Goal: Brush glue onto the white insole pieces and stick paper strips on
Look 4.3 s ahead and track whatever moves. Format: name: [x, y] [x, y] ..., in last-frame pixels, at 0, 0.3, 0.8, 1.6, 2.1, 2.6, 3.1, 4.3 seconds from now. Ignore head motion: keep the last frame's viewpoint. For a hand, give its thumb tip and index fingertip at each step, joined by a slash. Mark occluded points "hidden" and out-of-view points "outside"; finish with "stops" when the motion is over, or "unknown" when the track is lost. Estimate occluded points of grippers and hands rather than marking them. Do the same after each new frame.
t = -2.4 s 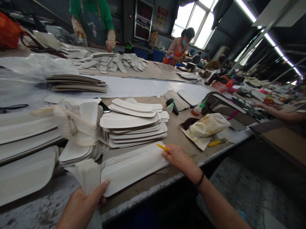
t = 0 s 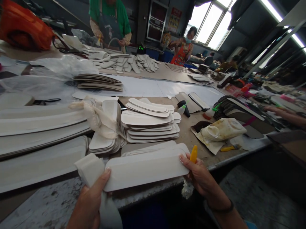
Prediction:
yellow-handled glue brush: [192, 163] [192, 165] [193, 166] [193, 161] [193, 135] [192, 126] [188, 156] [197, 182]
bundle of white paper strips: [94, 178] [90, 174] [91, 177] [93, 183] [92, 159] [104, 166] [114, 169] [109, 178]
white insole piece: [147, 169] [143, 170] [139, 172] [152, 164] [152, 143] [144, 111] stops
white insole piece: hidden hidden hidden hidden [158, 162] [158, 162] [154, 164] [156, 171]
small stack of white insole pieces: [149, 149] [149, 149] [149, 149] [149, 149] [149, 149] [149, 149] [152, 162] [156, 178]
left hand: [114, 170]/[113, 169] [109, 168]/[107, 175] unknown
right hand: [179, 156]/[179, 162] [178, 158]/[183, 168] [177, 159]/[181, 168] [179, 155]/[180, 162] [178, 131]/[183, 140] [184, 124]/[188, 130] [178, 156]/[181, 159] [185, 182]/[185, 180]

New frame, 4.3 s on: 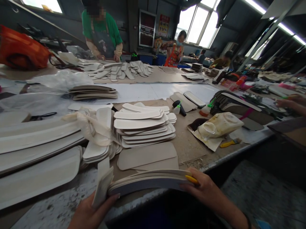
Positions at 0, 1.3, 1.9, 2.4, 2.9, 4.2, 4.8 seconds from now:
yellow-handled glue brush: [195, 181] [158, 155] [184, 149] [169, 159] [168, 159] [179, 162] [142, 189]
bundle of white paper strips: [102, 185] [109, 171] [109, 171] [110, 172] [110, 173] hidden [110, 198]
white insole piece: [151, 174] [146, 160] stops
small stack of white insole pieces: [151, 181] [147, 163] stops
left hand: [120, 189]/[115, 195] [121, 172]/[114, 189] [121, 172]/[115, 191] stops
right hand: [183, 183]/[183, 180] [152, 151]/[156, 154] [176, 149]/[176, 149] [165, 160]/[162, 157] [157, 156]/[159, 158] [179, 154]/[177, 158] [121, 190]/[132, 187]

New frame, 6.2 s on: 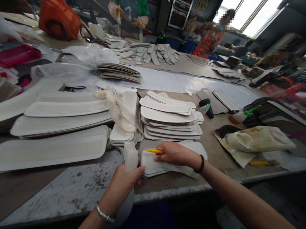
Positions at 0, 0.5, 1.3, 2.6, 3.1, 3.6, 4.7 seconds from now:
yellow-handled glue brush: [159, 151] [157, 153] [195, 150] [225, 161] [222, 167] [220, 169] [218, 164]
bundle of white paper strips: [131, 160] [135, 156] [134, 161] [128, 164] [121, 167] hidden [107, 165]
white insole piece: [173, 158] [173, 158] [173, 158] [175, 161] [170, 168] [168, 166] [172, 158]
single white paper strip: [175, 167] [171, 167] [169, 158] [173, 161] [169, 166] [167, 165] [171, 157]
left hand: [146, 165]/[141, 168] [148, 161]/[142, 171] [150, 163]/[142, 177] [146, 166]/[139, 170] [139, 170]/[131, 183] unknown
right hand: [156, 160]/[160, 161] [156, 161]/[157, 159] [194, 151]/[194, 151] [210, 151]/[209, 154] [207, 158]/[206, 163] [206, 158]/[208, 165] [203, 153]/[207, 161]

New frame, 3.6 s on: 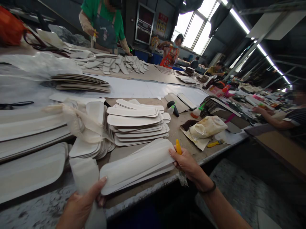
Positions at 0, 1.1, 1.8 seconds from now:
bundle of white paper strips: hidden [64, 185] [72, 178]
white insole piece: [138, 165] [139, 156] [127, 166]
single white paper strip: [138, 165] [140, 155] [127, 165]

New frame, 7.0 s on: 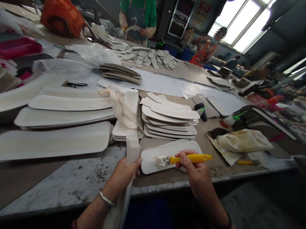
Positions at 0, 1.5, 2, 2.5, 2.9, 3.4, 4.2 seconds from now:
yellow-handled glue brush: [183, 159] [206, 178] [182, 179] [175, 187] [175, 159] [159, 154] [201, 154]
bundle of white paper strips: [132, 154] hidden [139, 180] [141, 185] [123, 164] [130, 159] [132, 155]
single white paper strip: hidden hidden hidden [160, 186] [174, 178] [169, 164] [170, 159]
right hand: [180, 154]/[177, 157] [201, 175]/[197, 172] [167, 178]/[165, 178] [164, 177]/[163, 180] [166, 162]/[173, 168] [155, 159]/[158, 161] [193, 154]/[194, 158]

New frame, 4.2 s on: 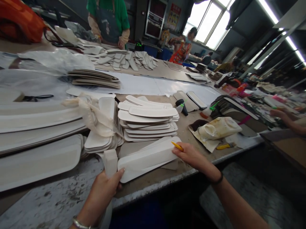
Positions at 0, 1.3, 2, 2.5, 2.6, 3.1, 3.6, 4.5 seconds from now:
yellow-handled glue brush: [181, 149] [186, 146] [187, 164] [185, 118] [187, 120] [160, 154] [165, 157] [172, 161]
bundle of white paper strips: [110, 165] [108, 169] [94, 180] [99, 161] [106, 165] [116, 164] [113, 167] [111, 169]
white insole piece: [148, 160] [151, 160] [146, 171] [147, 110] [144, 111] stops
single white paper strip: [149, 161] [151, 160] [146, 171] [147, 110] [144, 110] stops
left hand: [125, 168]/[120, 177] [127, 168]/[121, 179] [117, 180]/[109, 187] [118, 156]/[115, 162] [122, 162]/[119, 166] [129, 168]/[121, 179] [127, 171]/[120, 181] [127, 172]/[115, 188]
right hand: [174, 150]/[176, 154] [180, 144]/[182, 148] [179, 152]/[181, 156] [177, 109]/[181, 115] [177, 109]/[178, 117] [161, 144]/[156, 149] [160, 154]/[162, 156] [169, 159]/[166, 158]

